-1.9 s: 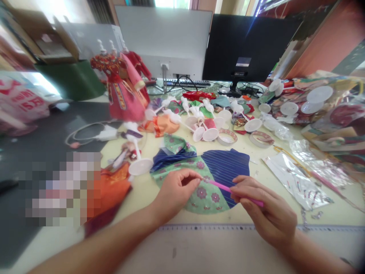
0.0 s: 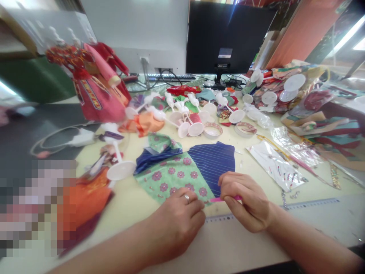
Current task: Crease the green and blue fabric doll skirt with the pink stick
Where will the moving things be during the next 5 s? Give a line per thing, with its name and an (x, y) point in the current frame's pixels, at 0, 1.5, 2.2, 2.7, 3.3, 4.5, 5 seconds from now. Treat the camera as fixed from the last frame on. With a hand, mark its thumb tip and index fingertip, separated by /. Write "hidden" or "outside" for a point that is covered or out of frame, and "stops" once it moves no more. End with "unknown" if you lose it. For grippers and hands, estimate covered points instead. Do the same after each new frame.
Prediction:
pink stick tool: (223, 199) (230, 191) (231, 188) (228, 183) (225, 173) (222, 156) (233, 153)
green and blue fabric doll skirt: (188, 172) (188, 172) (188, 172) (188, 172) (188, 172) (189, 177) (188, 181)
left hand: (199, 217)/(202, 222) (202, 219)/(204, 219) (199, 218)/(205, 219) (201, 218)/(201, 219) (201, 220)/(201, 219) (160, 172)/(163, 174) (158, 165)/(159, 165)
right hand: (229, 198)/(225, 206) (235, 187)/(231, 195) (236, 185)/(232, 192) (234, 181)/(228, 185) (229, 178)/(222, 176) (220, 162)/(214, 156) (230, 158)/(224, 155)

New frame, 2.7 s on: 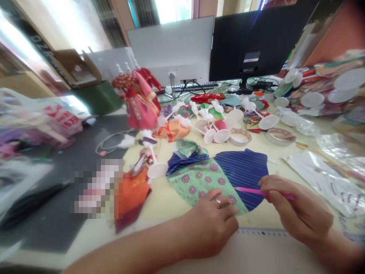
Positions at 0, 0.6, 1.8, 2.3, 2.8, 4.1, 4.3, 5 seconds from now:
pink stick tool: (263, 193) (259, 182) (253, 164) (267, 162) (274, 154) (262, 158) (264, 160) (246, 173)
green and blue fabric doll skirt: (218, 177) (218, 177) (218, 182) (217, 186) (217, 186) (214, 181) stops
left hand: (232, 225)/(231, 227) (232, 227)/(231, 227) (190, 175)/(192, 176) (187, 168)/(188, 168) (201, 176)/(200, 178) (197, 169)/(199, 173) (204, 169)/(207, 171) (218, 181)/(217, 180)
right hand: (270, 191)/(264, 194) (264, 188)/(255, 184) (250, 170)/(243, 164) (264, 167)/(256, 162) (270, 162)/(263, 155) (262, 167)/(252, 160) (263, 169)/(252, 160) (251, 186)/(238, 177)

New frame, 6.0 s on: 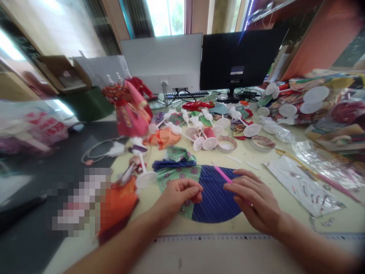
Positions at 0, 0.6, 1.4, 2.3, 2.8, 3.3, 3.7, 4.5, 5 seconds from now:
pink stick tool: (231, 183) (226, 188) (228, 189) (228, 202) (226, 207) (227, 209) (228, 211) (225, 221) (218, 228)
left hand: (202, 187)/(202, 192) (204, 192)/(206, 192) (206, 192)/(202, 196) (198, 189)/(196, 192) (195, 186)/(196, 191) (200, 188)/(200, 195) (199, 190)/(202, 196) (187, 214)/(192, 220) (186, 216)/(191, 220)
right hand: (237, 197)/(226, 188) (233, 199)/(221, 193) (234, 201)/(221, 195) (239, 215)/(226, 212) (238, 225)/(224, 218) (240, 226)/(224, 218) (237, 222)/(224, 217) (234, 225)/(223, 228) (230, 236)/(215, 240)

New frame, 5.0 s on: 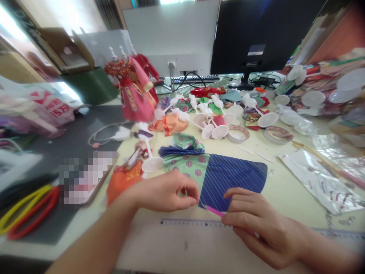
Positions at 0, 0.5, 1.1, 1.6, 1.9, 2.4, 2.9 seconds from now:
pink stick tool: (228, 218) (227, 219) (228, 219) (227, 216) (226, 216) (225, 211) (226, 210)
right hand: (241, 226)/(225, 229) (240, 225)/(224, 228) (237, 223)/(223, 225) (239, 222)/(226, 226) (235, 220)/(222, 222) (237, 213)/(224, 216) (240, 211)/(227, 213)

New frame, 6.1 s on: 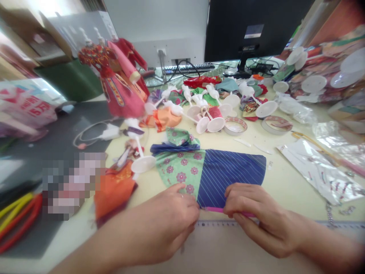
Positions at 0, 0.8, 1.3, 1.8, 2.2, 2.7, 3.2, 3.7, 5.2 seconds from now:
pink stick tool: (228, 212) (225, 197) (223, 195) (223, 193) (227, 191) (228, 184) (235, 170) (233, 178) (224, 184)
right hand: (241, 213)/(230, 221) (230, 188)/(227, 198) (229, 187)/(226, 195) (224, 188)/(225, 195) (229, 183)/(230, 191) (232, 175)/(229, 182) (240, 177)/(228, 174) (236, 191)/(224, 183) (222, 194)/(218, 194)

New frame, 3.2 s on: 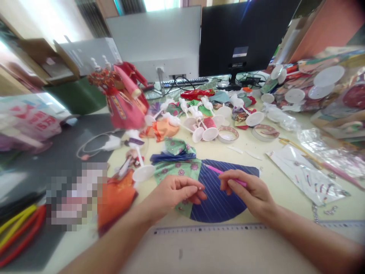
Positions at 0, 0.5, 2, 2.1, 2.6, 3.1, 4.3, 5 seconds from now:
pink stick tool: (226, 175) (224, 183) (217, 189) stops
left hand: (201, 189)/(205, 190) (205, 191)/(204, 195) (211, 199)/(213, 204) (211, 198)/(212, 204) (209, 198)/(210, 205) (212, 197)/(211, 203) (210, 199)/(211, 204) (204, 202)/(210, 203)
right hand: (230, 182)/(220, 180) (228, 194)/(216, 188) (216, 198)/(212, 198) (216, 198)/(212, 199) (215, 200)/(212, 200) (218, 199)/(212, 197) (218, 199)/(214, 201) (218, 200)/(213, 200)

